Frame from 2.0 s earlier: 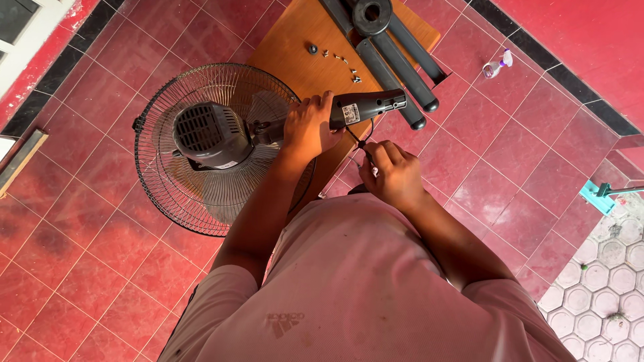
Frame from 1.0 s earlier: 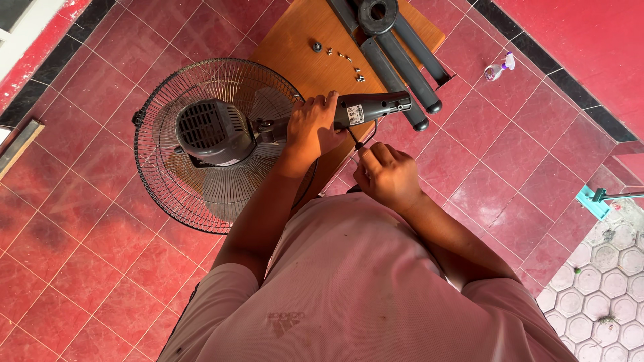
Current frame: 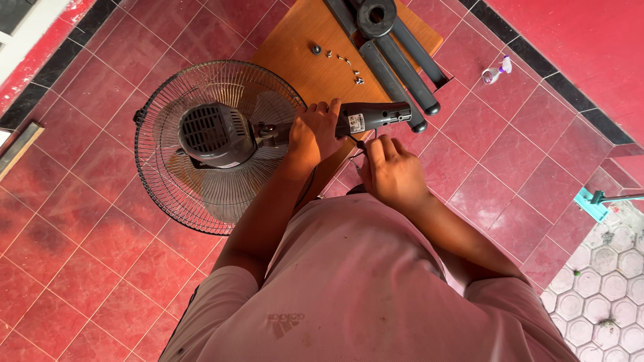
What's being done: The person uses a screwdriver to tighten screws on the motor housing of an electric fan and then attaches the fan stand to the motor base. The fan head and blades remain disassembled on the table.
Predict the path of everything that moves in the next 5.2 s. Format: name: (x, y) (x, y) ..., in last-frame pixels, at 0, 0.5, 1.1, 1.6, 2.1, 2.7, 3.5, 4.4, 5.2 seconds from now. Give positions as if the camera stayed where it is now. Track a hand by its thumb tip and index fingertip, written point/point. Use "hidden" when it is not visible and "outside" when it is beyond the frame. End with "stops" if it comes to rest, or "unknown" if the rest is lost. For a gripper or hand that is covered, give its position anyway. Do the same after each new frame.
left hand: (344, 136)/(334, 100) (350, 139)/(336, 102) (353, 139)/(339, 109) (350, 147)/(340, 110) (354, 147)/(340, 111) (349, 139)/(339, 110) stops
right hand: (366, 160)/(370, 147) (360, 161)/(361, 148) (366, 176)/(355, 154) (362, 172)/(350, 153) (363, 166)/(360, 151) (359, 176)/(364, 163) (364, 178)/(362, 159) (366, 175)/(351, 157) (371, 175)/(366, 159)

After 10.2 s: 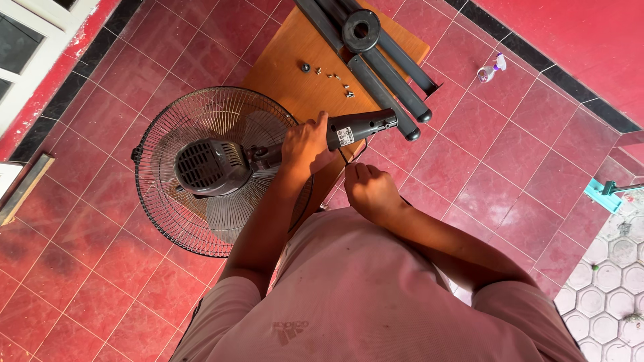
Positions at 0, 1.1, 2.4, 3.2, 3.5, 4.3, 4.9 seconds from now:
electric fan head with wire cage: (238, 162) (235, 161) (233, 162) (232, 158) (233, 159) (241, 135) outside
black-handled screwdriver: (347, 163) (351, 163) (342, 157) (343, 157) (344, 157) (396, 150) (413, 66)
left hand: (333, 150)/(322, 117) (331, 151)/(320, 114) (332, 152)/(323, 117) (330, 153)/(323, 117) (330, 151)/(323, 119) (369, 140)/(362, 111) (403, 76)/(404, 62)
right hand: (355, 183)/(354, 178) (351, 172)/(357, 168) (351, 178)/(347, 165) (353, 178)/(347, 161) (351, 175)/(347, 160) (382, 157)/(390, 148) (409, 73)/(404, 65)

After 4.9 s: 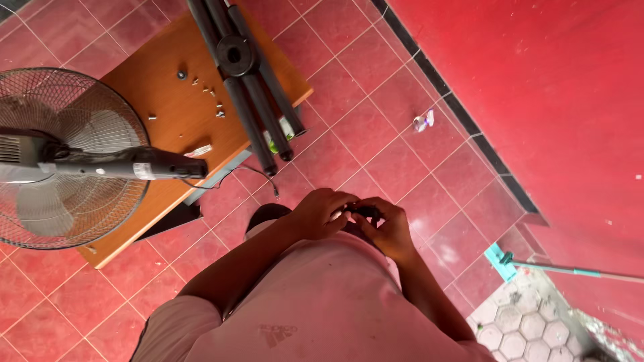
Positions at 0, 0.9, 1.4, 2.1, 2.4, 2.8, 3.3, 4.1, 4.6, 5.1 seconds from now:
black-handled screwdriver: (364, 211) (422, 117) (440, 93) (369, 38) (368, 36) (367, 25) (368, 23) (381, 4) (399, 14) outside
grey telescopic fan pole: (266, 72) (266, 72) (370, 126) (380, 116) (386, 114) (397, 106) (402, 105) (434, 82) (445, 65) (444, 58)
left hand: (348, 216)/(358, 204) (430, 155)/(420, 146) (385, 139)/(374, 131) (395, 128)/(381, 121) (395, 127)/(386, 126) (393, 134)/(379, 136) (399, 131)/(384, 132) (431, 102)/(417, 108) (435, 78)/(421, 86) (434, 68)/(421, 77)
right hand: (357, 215)/(359, 205) (423, 123)/(416, 126) (434, 101)/(434, 106) (354, 39)/(365, 45) (354, 41)/(362, 45) (352, 29)/(362, 32) (354, 30)/(364, 30) (372, 19)/(381, 21) (390, 27)/(393, 26) (390, 8)/(404, 6)

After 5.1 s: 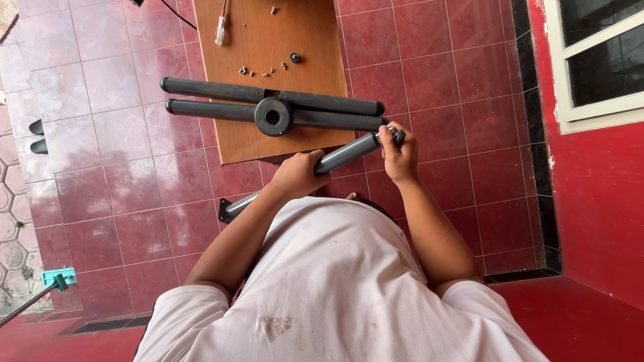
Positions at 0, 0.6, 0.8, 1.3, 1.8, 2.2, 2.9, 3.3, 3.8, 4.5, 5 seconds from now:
black-handled screwdriver: (399, 138) (394, 125) (394, 123) (415, 124) (427, 113) (400, 124) (382, 127) (396, 122) (386, 134) (287, 132) (172, 85)
grey telescopic fan pole: (320, 167) (320, 160) (319, 162) (329, 161) (335, 153) (332, 155) (328, 157) (333, 156) (308, 177) (221, 144) (149, 89)
left hand: (327, 178)/(322, 167) (329, 171)/(324, 162) (328, 173)/(327, 162) (320, 182)/(314, 182) (329, 172)/(324, 163) (345, 156)/(328, 170) (348, 145)/(334, 163) (341, 152)/(322, 174) (317, 188)/(304, 176) (228, 167)/(220, 153) (155, 116)/(169, 93)
right hand: (384, 126)/(387, 146) (379, 114)/(385, 137) (379, 113)/(383, 136) (403, 109)/(401, 129) (411, 105)/(405, 115) (384, 116)/(375, 126) (369, 119)/(374, 136) (381, 115)/(381, 131) (373, 128)/(373, 137) (268, 117)/(280, 123) (156, 64)/(162, 69)

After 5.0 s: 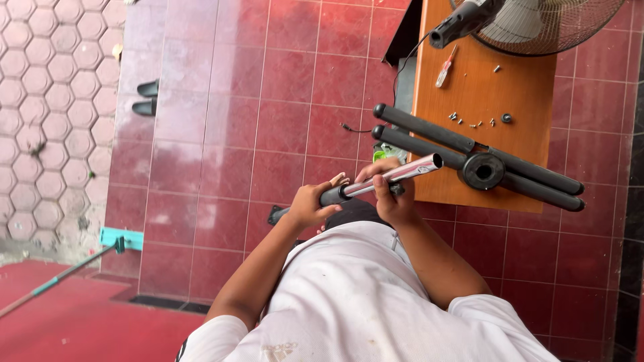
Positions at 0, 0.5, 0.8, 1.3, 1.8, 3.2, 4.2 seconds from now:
electric fan head with wire cage: (518, 20) (518, 20) (385, 49) (359, 6) outside outside outside
black-handled screwdriver: (396, 188) (309, 208) (286, 208) (282, 199) (299, 183) (262, 147) (292, 152)
grey telescopic fan pole: (344, 192) (286, 190) (274, 193) (276, 182) (291, 167) (269, 133) (291, 143)
left hand: (341, 211)/(335, 184) (311, 135)/(314, 104) (321, 120)/(330, 114) (314, 148)/(318, 127) (330, 150)/(321, 131) (318, 131)/(333, 117) (316, 119)/(331, 113)
right hand: (378, 174)/(375, 175) (293, 191)/(295, 191) (273, 192)/(274, 194) (277, 181)/(276, 182) (295, 166)/(296, 166) (275, 134)/(272, 136) (302, 133)/(317, 136)

